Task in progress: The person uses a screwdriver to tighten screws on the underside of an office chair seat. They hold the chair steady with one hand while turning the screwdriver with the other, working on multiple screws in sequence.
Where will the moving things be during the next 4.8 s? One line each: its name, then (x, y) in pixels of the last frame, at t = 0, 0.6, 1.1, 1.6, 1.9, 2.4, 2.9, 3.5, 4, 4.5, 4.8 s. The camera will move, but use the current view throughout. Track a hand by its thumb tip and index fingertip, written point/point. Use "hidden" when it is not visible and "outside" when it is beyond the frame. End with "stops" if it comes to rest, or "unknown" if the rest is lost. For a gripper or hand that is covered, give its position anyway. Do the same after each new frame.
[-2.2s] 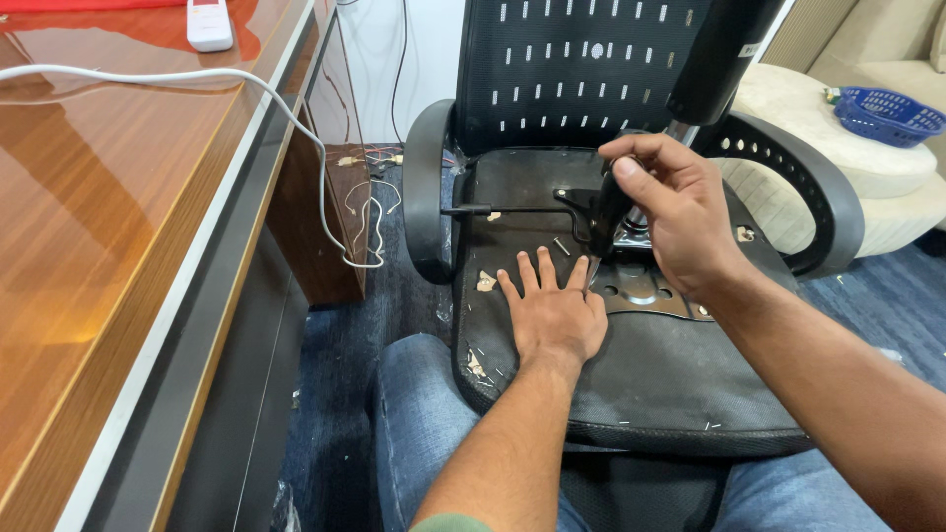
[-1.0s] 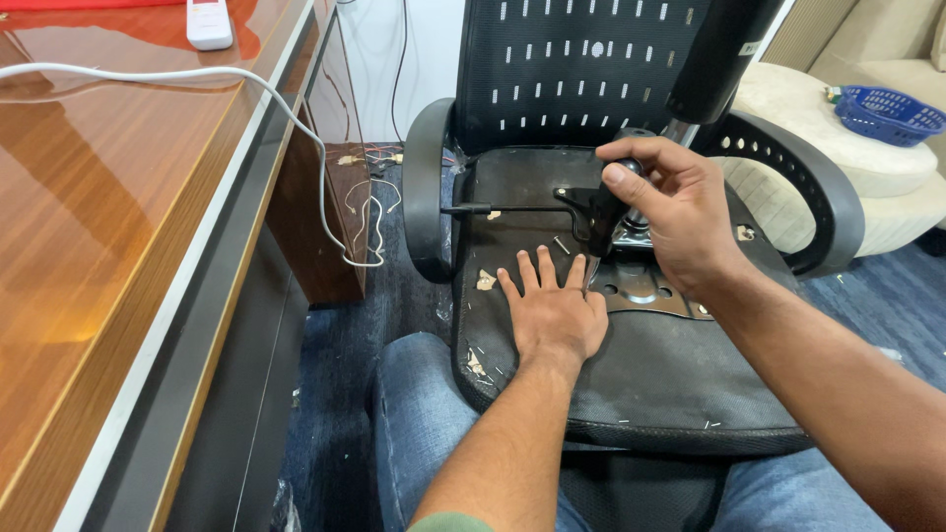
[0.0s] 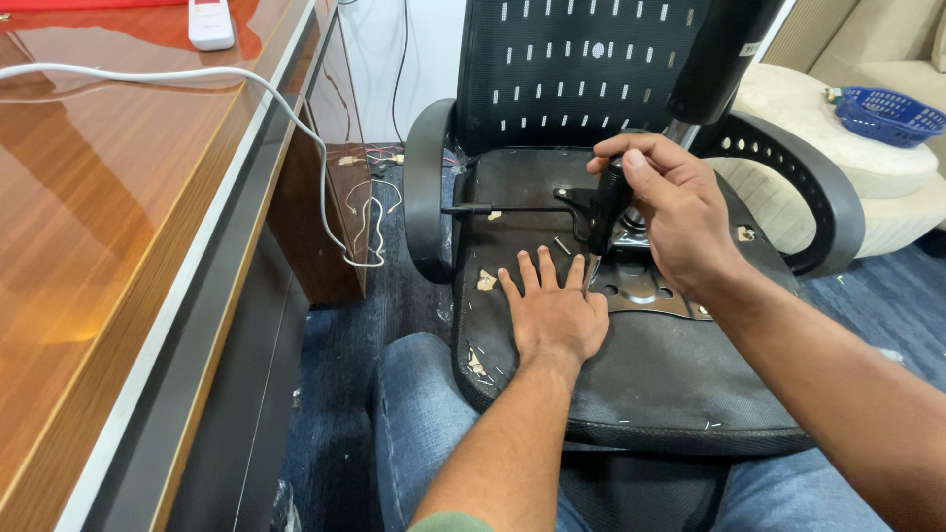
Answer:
right hand: (630, 156)/(599, 155) (628, 156)/(596, 151) (614, 163)/(595, 152) (619, 164)/(596, 149) (608, 169)/(592, 152) (606, 173)/(595, 148) (610, 164)/(595, 155) (611, 163)/(600, 146) (626, 150)/(599, 151) (600, 171)/(597, 156) (617, 156)/(596, 154)

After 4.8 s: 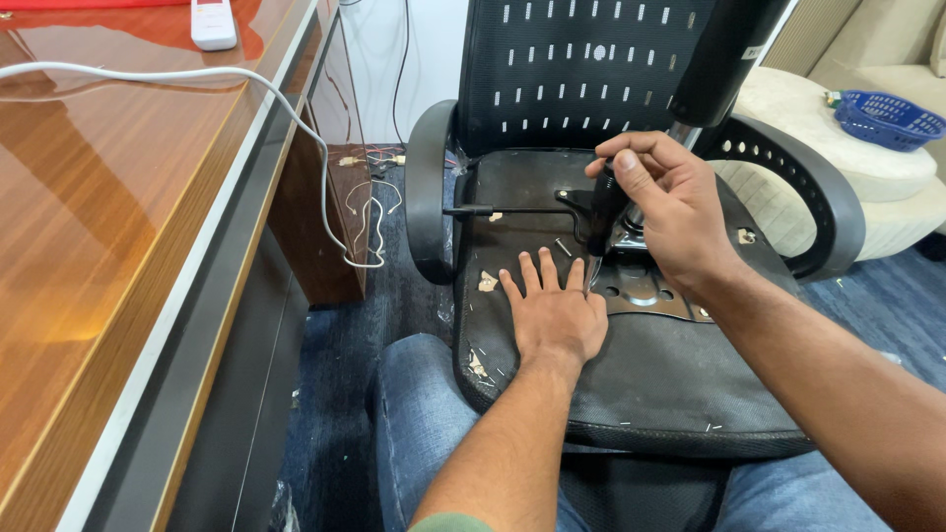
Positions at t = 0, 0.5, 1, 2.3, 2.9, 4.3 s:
right hand: (620, 157)/(599, 155) (605, 169)/(597, 157) (594, 182)/(593, 158) (622, 155)/(599, 145) (604, 171)/(596, 150) (595, 182)/(596, 154)

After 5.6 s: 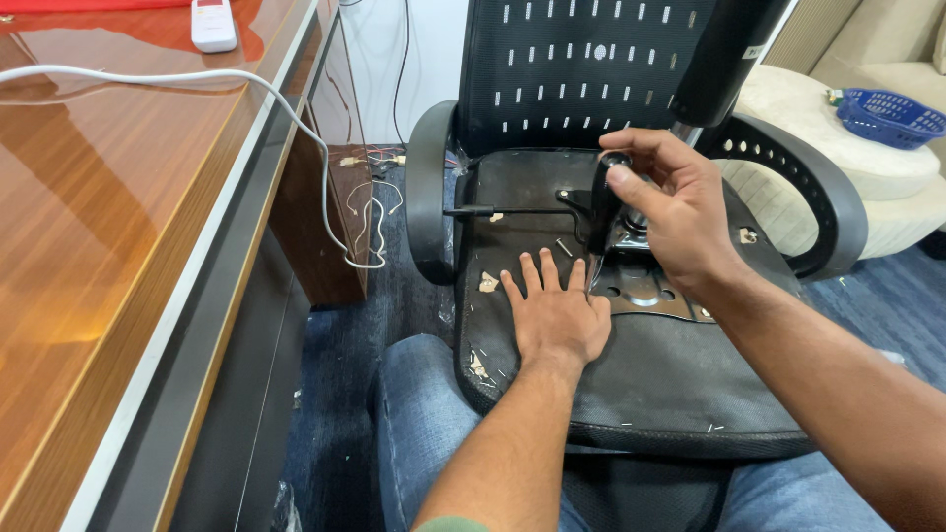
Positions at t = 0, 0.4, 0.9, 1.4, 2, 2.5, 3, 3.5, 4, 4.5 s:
left hand: (594, 297)/(576, 260) (594, 297)/(576, 260) (591, 297)/(577, 260) (582, 299)/(566, 273) (582, 303)/(576, 295) (584, 301)/(578, 291) (578, 296)/(580, 284) (585, 293)/(578, 288) (580, 292)/(581, 287) (583, 293)/(584, 283)
right hand: (612, 174)/(604, 146) (604, 174)/(606, 147) (626, 162)/(610, 142) (624, 174)/(609, 146) (632, 170)/(615, 149) (640, 173)/(619, 147) (636, 177)/(618, 145) (622, 184)/(619, 143) (631, 178)/(621, 151) (639, 170)/(621, 144)

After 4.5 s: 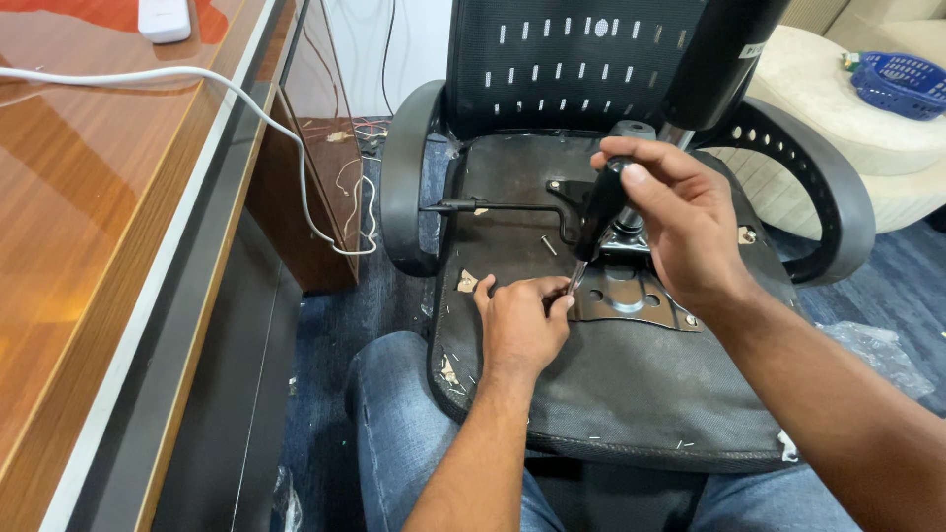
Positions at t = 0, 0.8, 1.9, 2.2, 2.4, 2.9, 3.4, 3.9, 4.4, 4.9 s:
black-handled screwdriver: (594, 228) (607, 236) (602, 243) (593, 241) (585, 238) (582, 233) (576, 243) (582, 237) stops
right hand: (625, 178)/(606, 148) (617, 190)/(603, 158) (582, 192)/(577, 187) (567, 206)/(573, 180) (572, 211)/(571, 172) (604, 186)/(588, 152) (583, 210)/(574, 187) (589, 203)/(576, 180) (604, 199)/(584, 176) (610, 197)/(588, 169)

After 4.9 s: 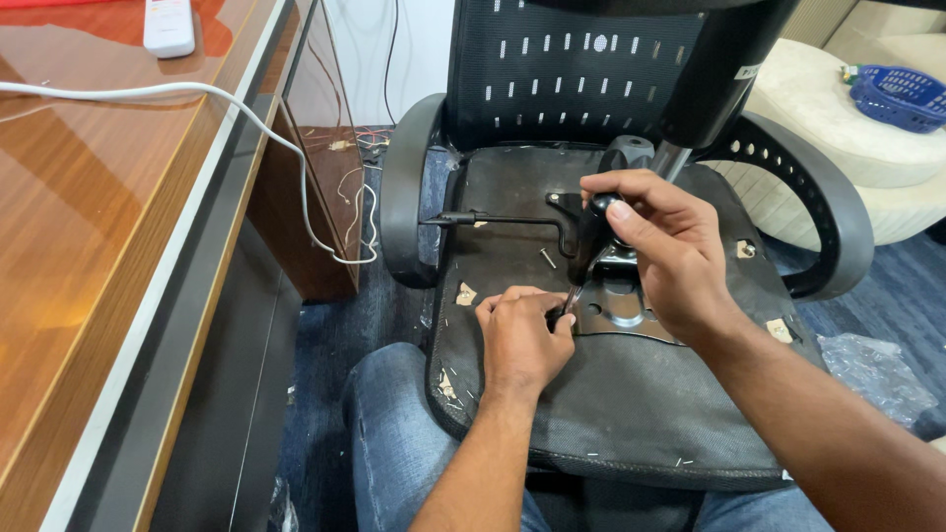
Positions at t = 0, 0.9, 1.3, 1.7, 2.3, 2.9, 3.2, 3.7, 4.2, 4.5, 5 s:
right hand: (610, 214)/(588, 186) (607, 205)/(591, 179) (601, 210)/(600, 172) (603, 209)/(594, 179) (609, 208)/(592, 179) (618, 205)/(592, 172) (604, 205)/(589, 176) (619, 195)/(588, 181) (615, 199)/(591, 181) (613, 200)/(593, 179) (601, 209)/(605, 178)

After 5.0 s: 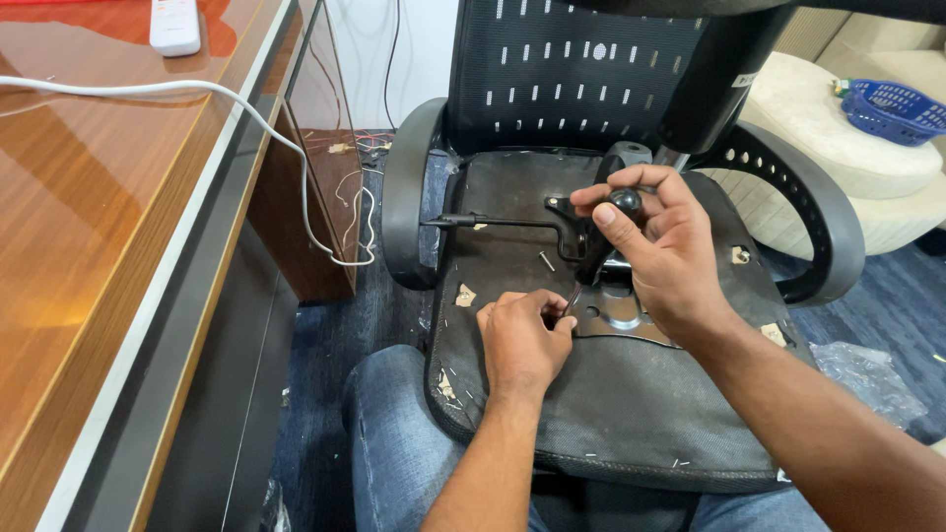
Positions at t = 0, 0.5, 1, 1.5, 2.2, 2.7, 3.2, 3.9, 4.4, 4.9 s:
black-handled screwdriver: (596, 253) (587, 246) (539, 275) (533, 279) (583, 250) stops
right hand: (602, 211)/(607, 181) (622, 191)/(594, 175) (595, 224)/(579, 204) (550, 269)/(559, 182) (591, 221)/(587, 183) (588, 213)/(588, 188) (597, 210)/(587, 180) (608, 204)/(586, 179) (613, 203)/(585, 183) (591, 212)/(578, 184)

